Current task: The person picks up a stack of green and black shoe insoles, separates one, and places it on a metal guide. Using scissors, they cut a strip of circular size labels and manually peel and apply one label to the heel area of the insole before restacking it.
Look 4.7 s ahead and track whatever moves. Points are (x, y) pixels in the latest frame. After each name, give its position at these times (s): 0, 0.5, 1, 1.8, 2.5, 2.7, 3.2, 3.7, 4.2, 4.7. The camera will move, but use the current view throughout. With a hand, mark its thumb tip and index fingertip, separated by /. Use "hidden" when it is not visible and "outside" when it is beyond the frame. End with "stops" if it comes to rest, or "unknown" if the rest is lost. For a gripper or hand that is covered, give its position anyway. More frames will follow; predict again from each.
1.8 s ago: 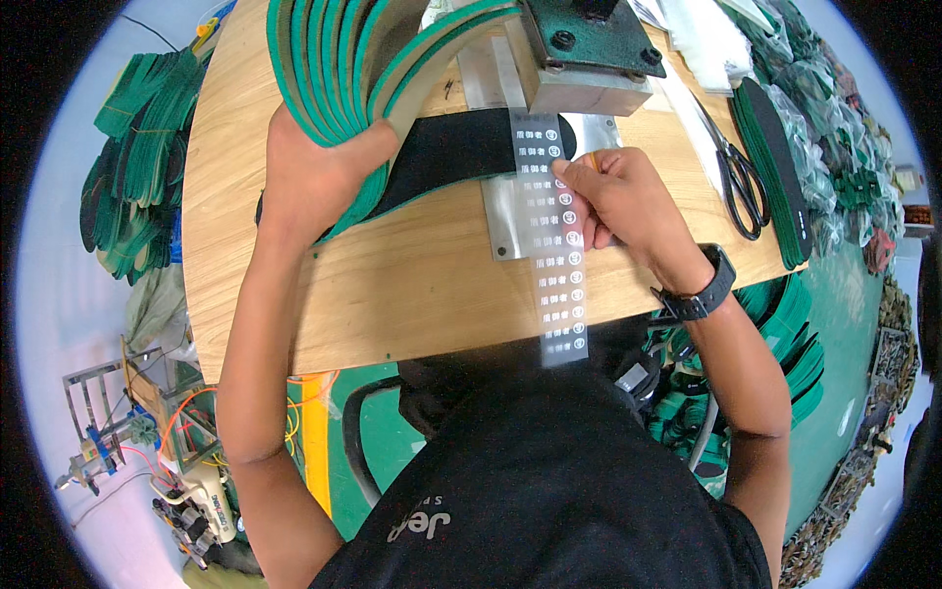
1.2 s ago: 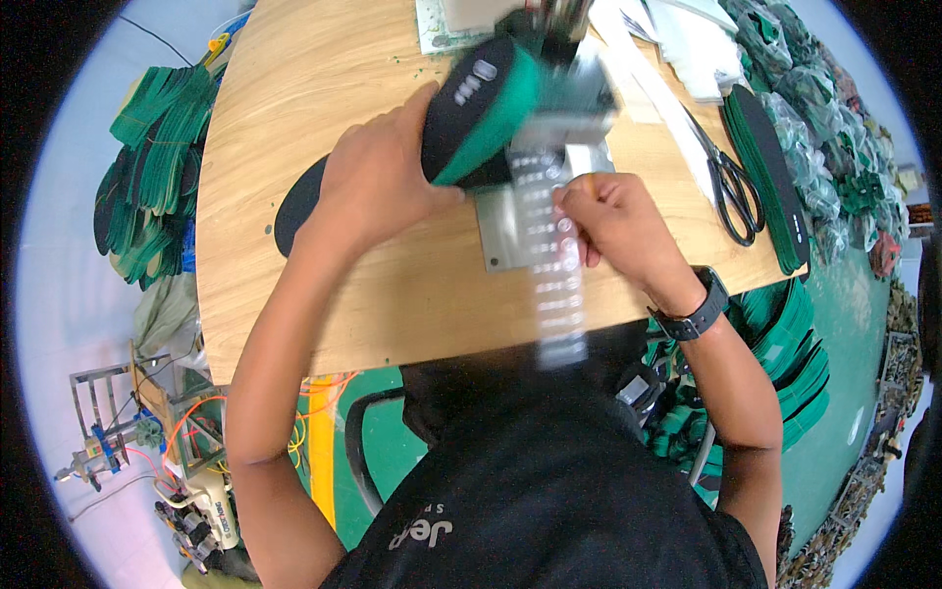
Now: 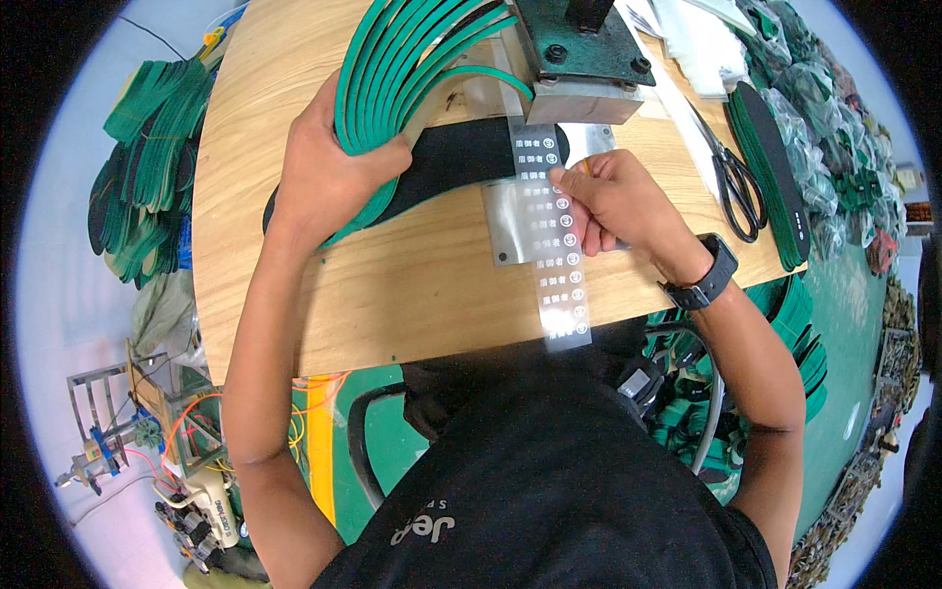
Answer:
stack of green and black insoles: (395, 140) (407, 129) (403, 136) (410, 141) (383, 170) (377, 209) (345, 177) (358, 241) (266, 208) (269, 230)
stack of green and black insoles: (767, 174) (767, 174) (767, 174) (767, 174) (767, 174) (769, 177) (770, 167) (891, 269) (297, 283) (305, 288)
clear strip of labels: (552, 236) (555, 245) (553, 243) (553, 250) (676, 251) stops
left hand: (400, 144)/(384, 85) (406, 145)/(393, 83) (404, 155)/(385, 87) (423, 161)/(409, 93) (386, 189)/(377, 115) (373, 236)/(357, 167) (309, 237)/(289, 156) (269, 297)/(260, 226) (250, 431)/(119, 323) (309, 322)/(193, 233)
right hand: (552, 170)/(569, 215) (554, 170)/(570, 217) (563, 180)/(572, 214) (558, 184)/(573, 216) (774, 119)/(770, 113) (792, 151)/(788, 154) (773, 167)/(784, 160) (905, 312)/(846, 126) (350, 298)/(273, 144) (353, 293)/(280, 160)

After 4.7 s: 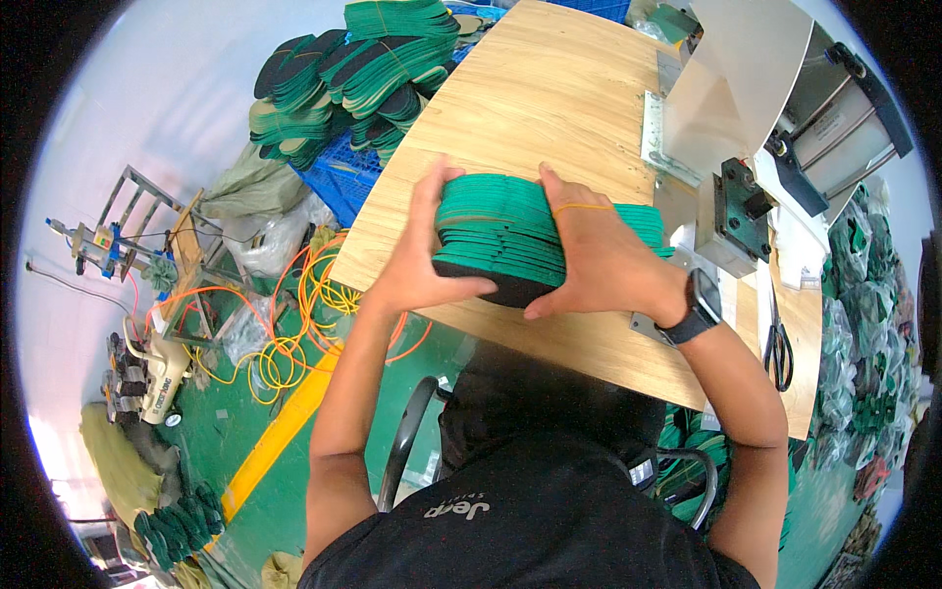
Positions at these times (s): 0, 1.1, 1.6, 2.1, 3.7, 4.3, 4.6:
stack of green and black insoles: (515, 206) (647, 398) (760, 397) (808, 398) hidden hidden hidden
stack of green and black insoles: (508, 262) (662, 468) (732, 454) (789, 443) hidden hidden hidden
banded stack of green and black insoles: hidden hidden hidden hidden outside (400, 9) (386, 13)
yellow rubber band: (581, 206) hidden (723, 354) (795, 453) hidden hidden hidden
left hand: (493, 286)/(450, 159) (694, 370)/(694, 366) (725, 337)/(713, 339) (740, 490)/(749, 473) (508, 134)/(508, 103) outside (398, 3)/(372, 2)
right hand: (536, 289)/(552, 171) (670, 539)/(687, 408) (714, 486)/(782, 410) (764, 451)/(811, 420) (895, 276)/(910, 249) (811, 385)/(826, 359) (785, 384)/(790, 361)

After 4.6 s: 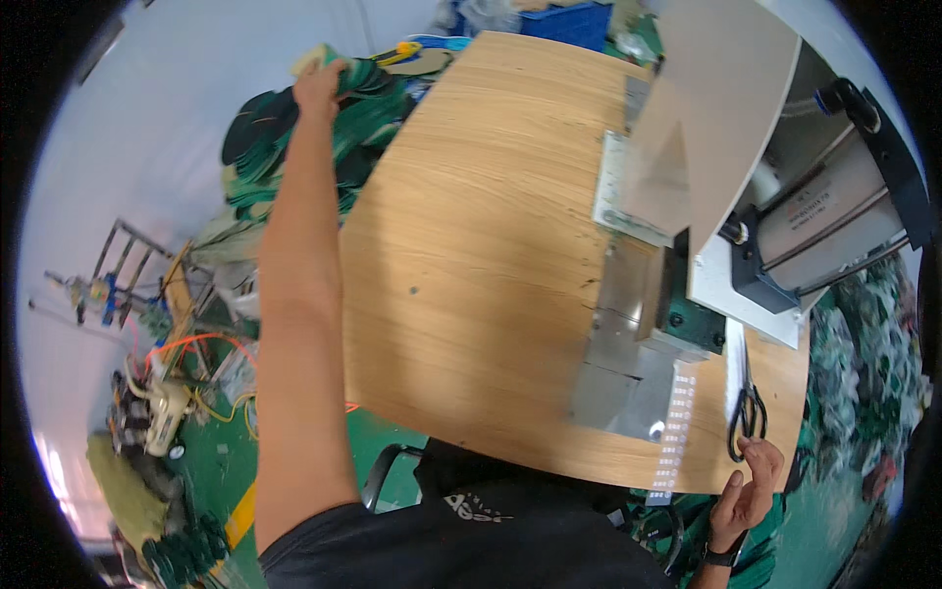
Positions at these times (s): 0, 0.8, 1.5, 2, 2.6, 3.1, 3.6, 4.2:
banded stack of green and black insoles: (327, 71) (421, 314) (429, 301) (431, 184) (394, 171) stops
stack of green and black insoles: (358, 77) (469, 338) (479, 345) (494, 341) (578, 423) (557, 439) (568, 412) (560, 413)
left hand: (333, 62)/(311, 62) (426, 355)/(396, 282) (431, 351)/(391, 259) (421, 204)/(424, 159) (498, 409)/(537, 362) (475, 434)/(487, 381) (488, 407)/(495, 353) (487, 418)/(491, 361)
right hand: (738, 468)/(747, 444) (441, 377)/(463, 302) (462, 379)/(485, 292) (512, 386)/(534, 337) (684, 416)/(671, 388) (603, 470)/(626, 430) (615, 444)/(649, 397) (613, 443)/(647, 396)

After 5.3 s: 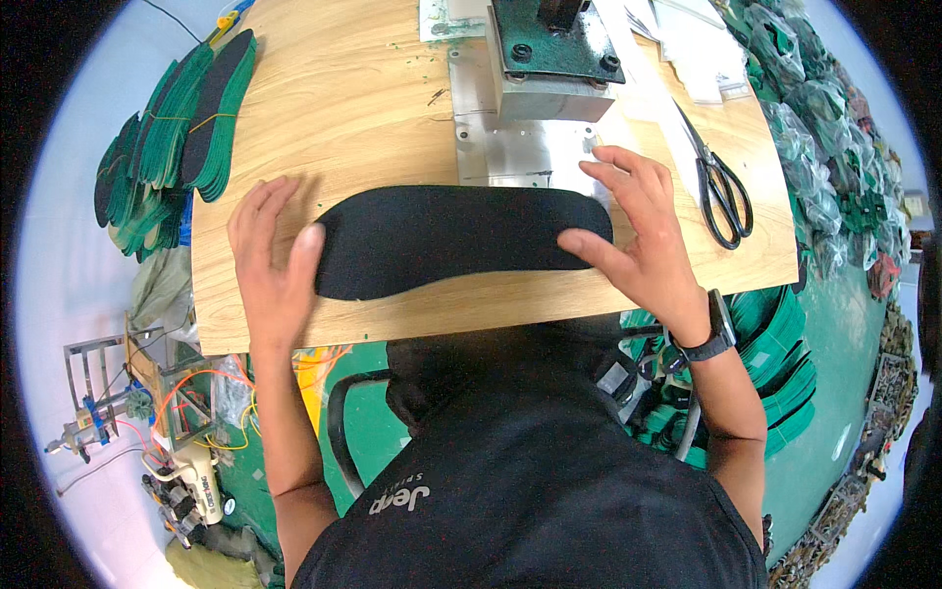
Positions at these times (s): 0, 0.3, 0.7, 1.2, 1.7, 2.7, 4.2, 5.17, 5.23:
clear strip of labels: (620, 207) (620, 207) (620, 207) (620, 207) (610, 227) (590, 267) (596, 321) (549, 262) (546, 252)
black scissors: (718, 184) (718, 184) (718, 184) (718, 184) (718, 184) (712, 170) (723, 369) (710, 175) (710, 175)
stack of green and black insoles: (459, 236) (455, 237) (449, 236) (439, 179) (432, 153) (432, 154) (432, 154) (432, 147) (430, 142)
left hand: (334, 237)/(289, 182) (365, 313)/(327, 204) (364, 314)/(326, 200) (357, 256)/(298, 144) (344, 226)/(291, 128) (590, 259)/(592, 265) (594, 303)/(589, 298) (450, 155)/(439, 101) (439, 143)/(423, 83)
right hand: (574, 239)/(587, 172) (570, 279)/(578, 186) (570, 271)/(590, 175) (561, 197)/(581, 126) (567, 166)/(594, 108) (720, 193)/(733, 164) (694, 406)/(710, 331) (566, 255)/(553, 276) (560, 226)/(546, 250)

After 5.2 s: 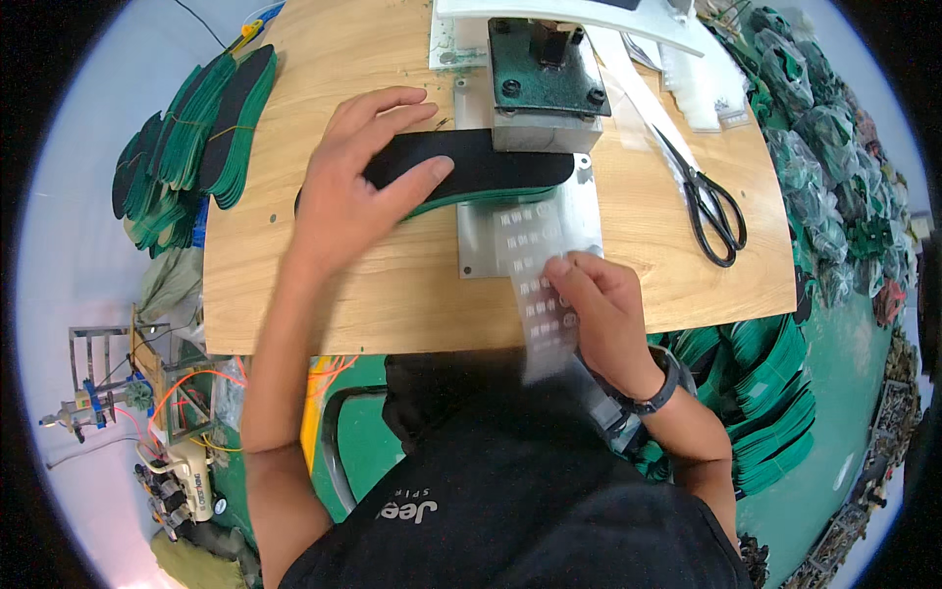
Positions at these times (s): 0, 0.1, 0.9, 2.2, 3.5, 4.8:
clear strip of labels: (536, 283) (535, 274) (541, 225) (550, 228) (542, 239) (539, 240)
stack of green and black insoles: (434, 169) (433, 164) (446, 167) (442, 170) (458, 168) (444, 170)
left hand: (445, 178)/(438, 127) (438, 166)/(426, 108) (468, 190)/(442, 127) (401, 156)/(399, 157) (460, 194)/(460, 119) (428, 168)/(429, 143)
right hand: (554, 277)/(541, 297) (549, 249)/(536, 271) (554, 188)/(540, 204) (574, 188)/(557, 198) (567, 184)/(549, 203) (551, 190)/(538, 211)

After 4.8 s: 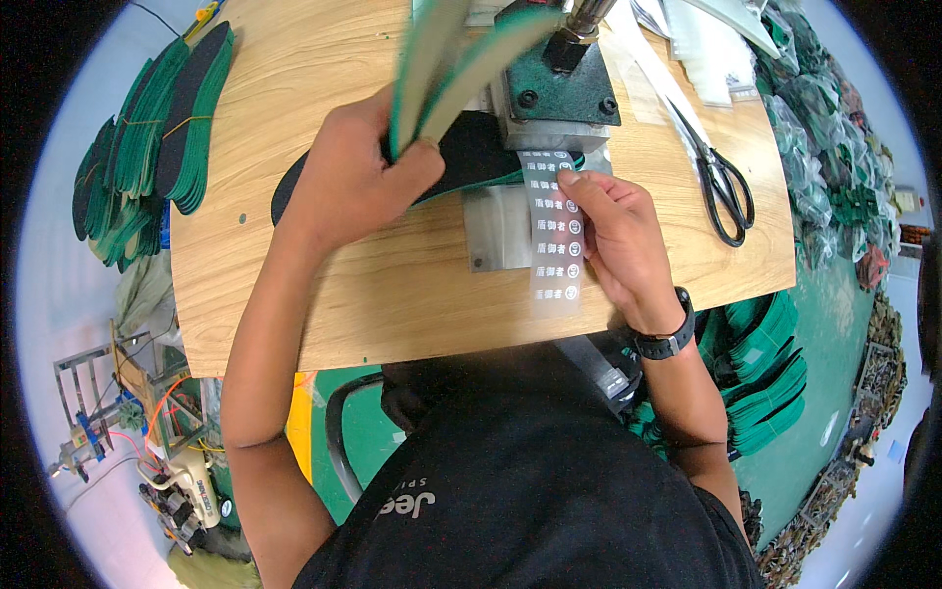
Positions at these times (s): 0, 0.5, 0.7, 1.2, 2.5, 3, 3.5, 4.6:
clear strip of labels: (555, 228) (576, 215) (604, 223) (558, 209) (553, 192) (553, 206) (555, 185) (611, 185)
stack of green and black insoles: (437, 147) (449, 139) (430, 153) (415, 153) (412, 156) (448, 148) (409, 158) (426, 153)
left hand: (427, 151)/(425, 120) (451, 168)/(448, 86) (419, 132)/(430, 90) (384, 122)/(385, 125) (381, 128)/(388, 118) (464, 179)/(456, 79) (388, 131)/(388, 118) (432, 155)/(422, 100)
right hand: (568, 173)/(553, 195) (608, 183)/(588, 192) (627, 172)/(608, 188) (569, 171)/(561, 198) (566, 173)/(559, 202) (569, 175)/(556, 207) (568, 170)/(560, 203) (622, 171)/(603, 194)

